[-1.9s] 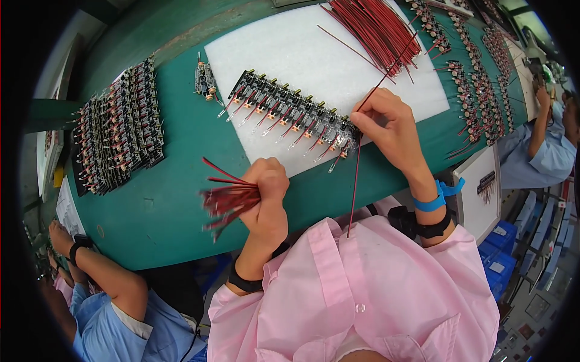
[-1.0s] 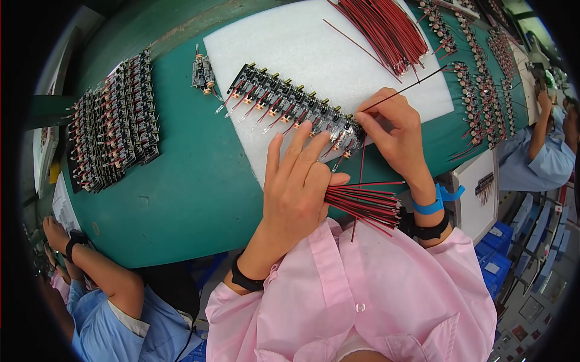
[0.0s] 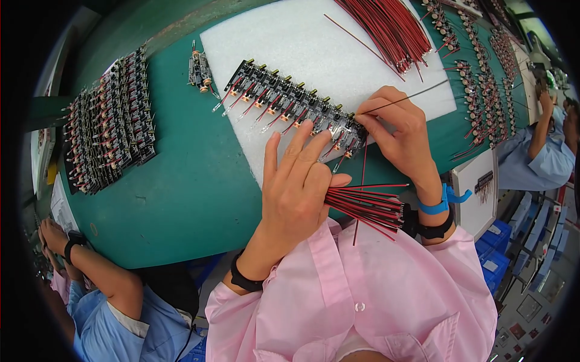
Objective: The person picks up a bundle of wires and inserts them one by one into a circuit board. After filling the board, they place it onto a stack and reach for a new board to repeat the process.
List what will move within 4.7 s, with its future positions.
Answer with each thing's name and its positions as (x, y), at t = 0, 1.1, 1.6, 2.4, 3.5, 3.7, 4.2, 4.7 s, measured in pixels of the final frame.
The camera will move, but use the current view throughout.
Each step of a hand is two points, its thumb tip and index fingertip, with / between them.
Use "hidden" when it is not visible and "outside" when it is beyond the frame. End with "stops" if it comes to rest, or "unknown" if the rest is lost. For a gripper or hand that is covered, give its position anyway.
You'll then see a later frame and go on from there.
bundle of red and black wires: (357, 204) (354, 201) (353, 200) (320, 189) (290, 99) (293, 104) (304, 116) (239, 189)
single red and black wire: (404, 98) (399, 128) (388, 125) (371, 163) (346, 189) stops
single red and black wire: hidden hidden hidden hidden (385, 35) (379, 40) (353, 49) (387, 45)
left hand: (344, 174)/(318, 183) (335, 172)/(319, 180) (332, 172)/(318, 180) (326, 166)/(312, 177) (315, 118)/(326, 119) (324, 125)/(324, 121) (322, 139)/(320, 138) (282, 162)/(274, 194)
right hand: (365, 118)/(365, 111) (363, 117)/(363, 112) (364, 117)/(364, 115) (374, 126)/(366, 115) (351, 94)/(345, 105) (343, 100)/(341, 108) (332, 127)/(337, 131) (356, 105)/(359, 104)

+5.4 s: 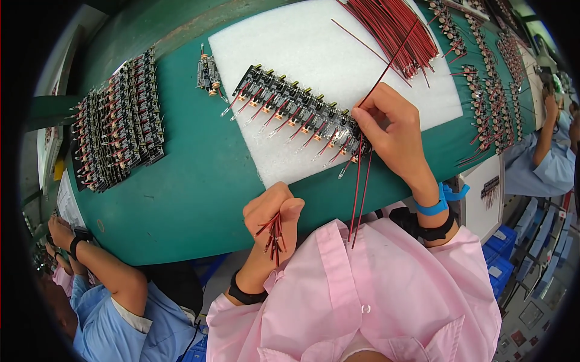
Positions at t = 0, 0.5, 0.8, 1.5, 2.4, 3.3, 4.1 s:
bundle of red and black wires: (275, 231) (267, 235) (238, 215) (229, 153) (237, 149) (195, 168) hidden
single red and black wire: (391, 62) (381, 92) (367, 152) (334, 175) stops
left hand: (298, 199)/(288, 214) (288, 199)/(284, 214) (272, 195)/(276, 208) (223, 135)/(255, 139) (229, 134)/(269, 118) (210, 158)/(238, 165) unknown
right hand: (358, 114)/(367, 114) (362, 118)/(363, 111) (371, 125)/(361, 116) (390, 113)/(385, 105) (311, 157)/(312, 151) (526, 150)/(521, 153) (519, 137)/(517, 137)

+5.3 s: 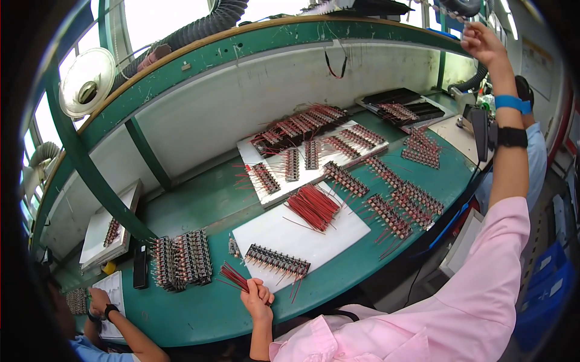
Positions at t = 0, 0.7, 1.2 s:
right hand: (467, 20)/(470, 27) outside outside/(413, 5)

